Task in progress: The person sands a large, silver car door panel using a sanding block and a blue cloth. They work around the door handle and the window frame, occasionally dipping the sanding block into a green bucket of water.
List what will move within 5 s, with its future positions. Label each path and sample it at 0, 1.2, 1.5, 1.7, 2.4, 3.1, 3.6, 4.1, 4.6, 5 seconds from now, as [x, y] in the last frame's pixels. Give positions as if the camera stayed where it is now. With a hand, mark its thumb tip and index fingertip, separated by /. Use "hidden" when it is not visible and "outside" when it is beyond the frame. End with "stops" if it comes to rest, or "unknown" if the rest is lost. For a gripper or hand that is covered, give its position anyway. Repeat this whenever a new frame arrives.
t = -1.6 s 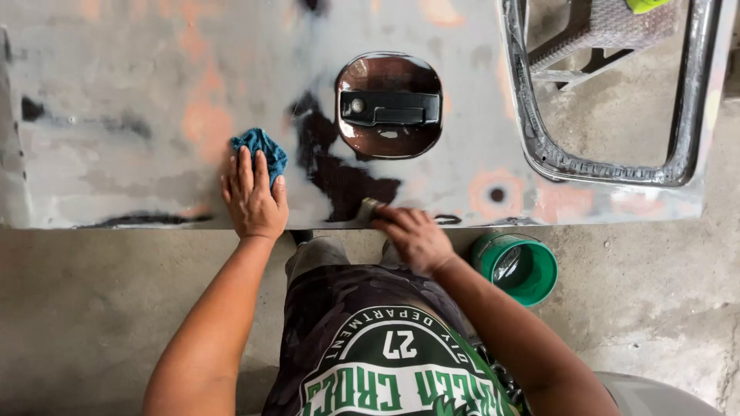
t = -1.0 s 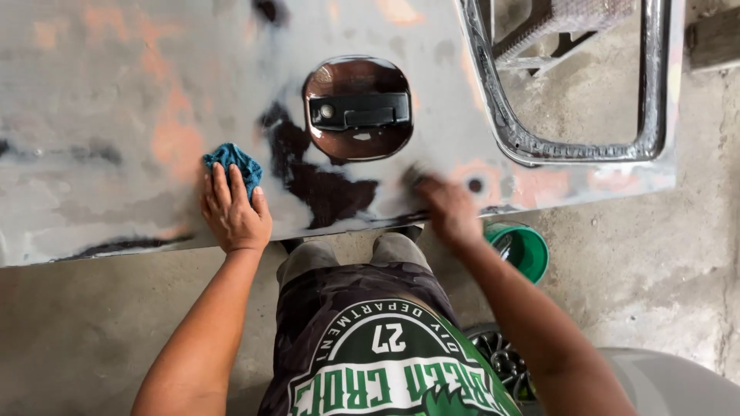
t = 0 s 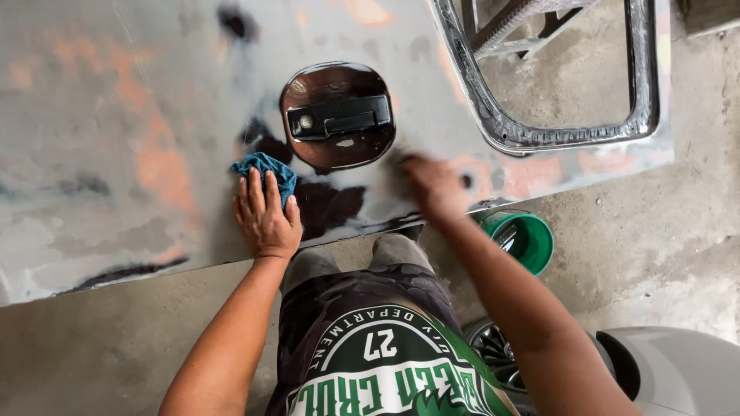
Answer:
blue cloth: [266, 176] [368, 184] [362, 183] [363, 179] [309, 148] [309, 142] [308, 145] [306, 150] stops
dark sanding block: [400, 162] [488, 157] [384, 189] [478, 126] [382, 155] [389, 179] [363, 207] [364, 202] [386, 188] [480, 146]
left hand: [291, 196]/[269, 171] [372, 214]/[367, 180] [370, 214]/[364, 181] [366, 211]/[359, 178] [323, 175]/[304, 146] [323, 171]/[304, 142] [323, 174]/[303, 143] stops
right hand: [419, 175]/[410, 165] [485, 179]/[490, 164] [407, 204]/[399, 184] [472, 152]/[475, 133] [417, 164]/[399, 157] [416, 193]/[398, 188] [396, 218]/[374, 207] [406, 209]/[384, 201] [411, 210]/[396, 196] [477, 171]/[474, 155]

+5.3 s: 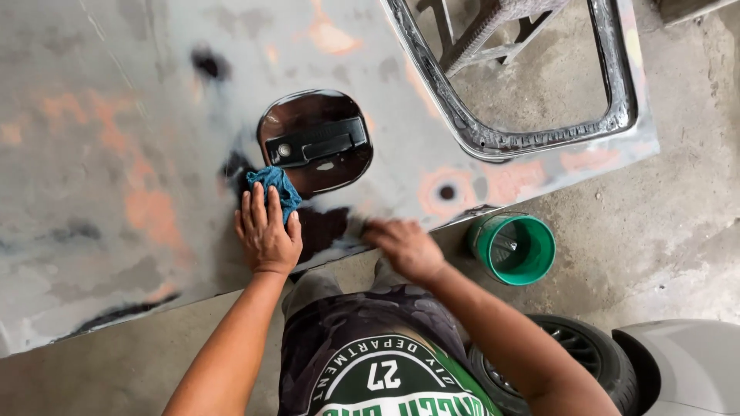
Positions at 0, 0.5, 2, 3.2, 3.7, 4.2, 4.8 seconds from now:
blue cloth: [275, 190] [340, 196] [416, 155] [498, 170] [534, 159] stops
dark sanding block: [358, 225] [371, 198] [394, 212] [379, 186] [376, 147] [430, 153] [470, 196]
left hand: [294, 212]/[272, 187] [355, 228]/[343, 195] [383, 220]/[387, 213] [370, 201]/[370, 186] [409, 178]/[380, 150] [451, 196]/[438, 153] [472, 242]/[478, 202]
right hand: [392, 247]/[370, 234] [395, 220]/[382, 203] [410, 202]/[407, 195] [487, 206]/[496, 174] [508, 192]/[522, 166] stops

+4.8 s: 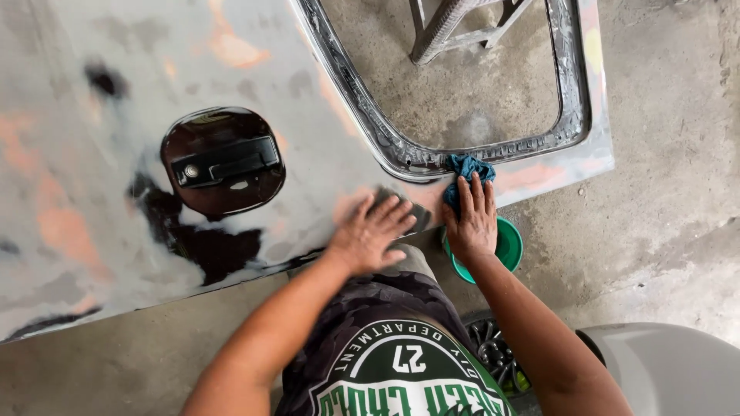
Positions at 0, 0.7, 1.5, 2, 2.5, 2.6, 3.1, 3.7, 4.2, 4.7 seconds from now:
blue cloth: [468, 176] [470, 175] [470, 177] [467, 177] [374, 167] [349, 155] [266, 187] [418, 172] stops
dark sanding block: [402, 208] [340, 159] [330, 154] [309, 164] [246, 228] [246, 232] [245, 241] [326, 203] [343, 216] [356, 197]
left hand: [402, 258]/[410, 215] [382, 202]/[360, 156] [361, 194]/[344, 155] [345, 206]/[333, 167] [281, 262]/[258, 226] [282, 269]/[257, 231] [268, 282]/[255, 243] [335, 255]/[332, 199] [338, 255]/[344, 208] [352, 239]/[363, 199]
right hand: [447, 208]/[463, 179] [447, 207]/[463, 179] [445, 209]/[463, 180] [446, 209]/[462, 181] [362, 205]/[365, 168] [341, 197]/[343, 159] [283, 230]/[269, 198] [402, 199]/[419, 173] [399, 204]/[414, 174] [401, 204]/[413, 174]

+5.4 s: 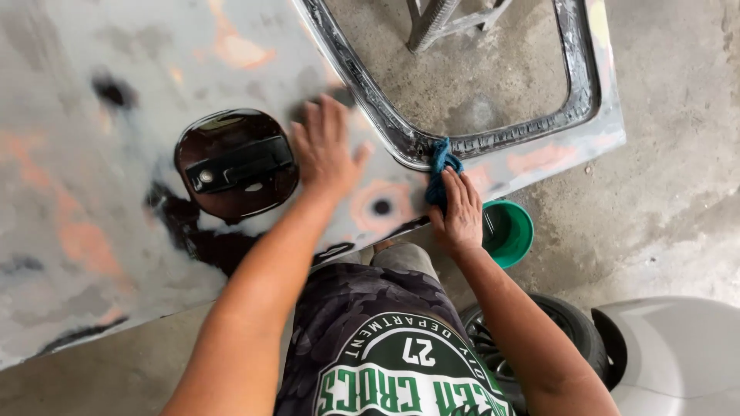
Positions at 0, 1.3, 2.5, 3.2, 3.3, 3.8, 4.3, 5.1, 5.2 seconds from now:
blue cloth: [442, 168] [372, 168] [258, 220] [256, 221] [254, 220] [237, 220] [225, 220] [240, 101] [240, 100]
dark sanding block: [324, 106] [133, 268] [168, 285] [154, 275] [210, 303] [202, 285] [167, 258] [218, 190] [147, 165]
left hand: [367, 142]/[337, 100] [187, 278]/[145, 262] [198, 315]/[176, 283] [194, 304]/[164, 273] [225, 331]/[207, 291] [221, 315]/[216, 274] [203, 286]/[182, 254] [239, 229]/[218, 190] [195, 199]/[160, 171]
right hand: [434, 212]/[444, 174] [351, 194]/[371, 164] [260, 258]/[262, 225] [257, 258]/[260, 225] [256, 258]/[259, 225] [242, 258]/[236, 223] [232, 241]/[216, 211] [236, 141]/[233, 105] [236, 143]/[233, 105]

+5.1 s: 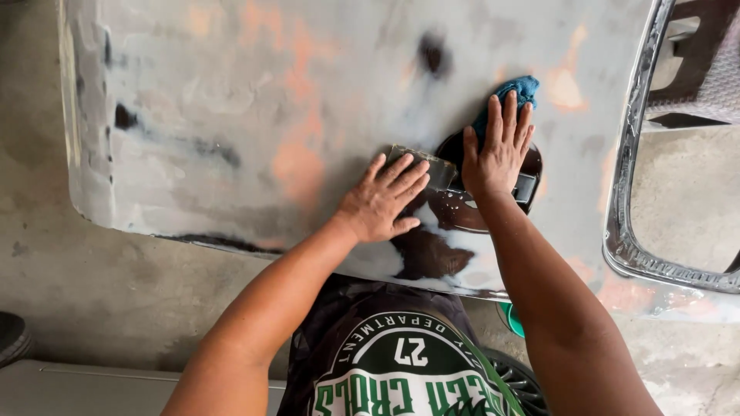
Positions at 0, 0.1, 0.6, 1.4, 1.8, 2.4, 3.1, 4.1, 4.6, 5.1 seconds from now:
dark sanding block: [421, 168] [369, 98] [338, 52] [404, 66] [424, 78] [408, 12] [470, 23] [298, 45] [315, 81] [338, 143]
left hand: [417, 216]/[421, 168] [390, 160]/[379, 112] [388, 116]/[366, 69] [407, 122]/[396, 71] [416, 142]/[419, 92] [427, 62]/[393, 18] [473, 100]/[463, 38] [362, 101]/[323, 65] [366, 139]/[323, 95] [377, 209]/[343, 156]
right hand: [468, 130]/[495, 96] [466, 132]/[494, 97] [468, 135]/[492, 100] [471, 142]/[492, 100] [472, 143]/[495, 100] [471, 145]/[515, 98] [468, 145]/[514, 98] [467, 145]/[505, 99] [466, 143]/[503, 96] [462, 143]/[498, 95]

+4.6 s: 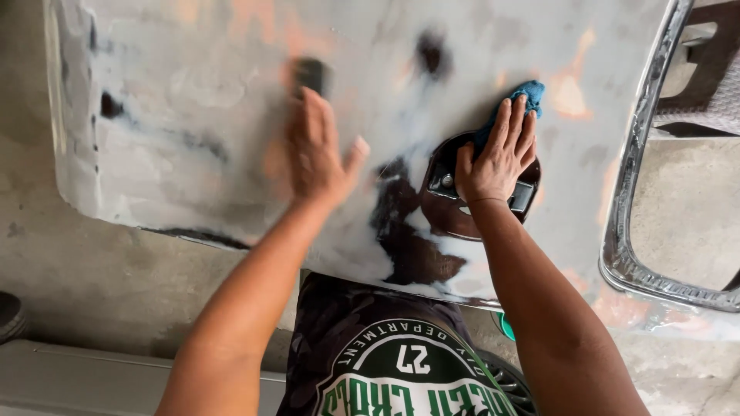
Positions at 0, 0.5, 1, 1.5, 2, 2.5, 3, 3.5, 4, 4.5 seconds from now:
blue cloth: [520, 104] [514, 105] [461, 111] [317, 150] [472, 265] [504, 274] [498, 278] [498, 277] [501, 281] [497, 264]
dark sanding block: [310, 81] [333, 146] [378, 223] [187, 162] [195, 165] [274, 170] [287, 166] [361, 205] [405, 276] [412, 286]
left hand: [362, 142]/[319, 95] [371, 215]/[338, 159] [366, 277]/[362, 222] [230, 202]/[197, 170] [242, 210]/[203, 173] [318, 239]/[303, 192] [320, 228]/[296, 175] [362, 265]/[353, 208] [373, 303]/[389, 260] [371, 329]/[400, 290]
right hand: [468, 149]/[507, 101] [463, 148]/[502, 100] [437, 163]/[448, 108] [310, 185]/[290, 160] [445, 282]/[467, 264] [474, 267]/[507, 271] [463, 268]/[499, 274] [464, 269]/[499, 273] [466, 272]/[500, 278] [459, 271]/[484, 256]

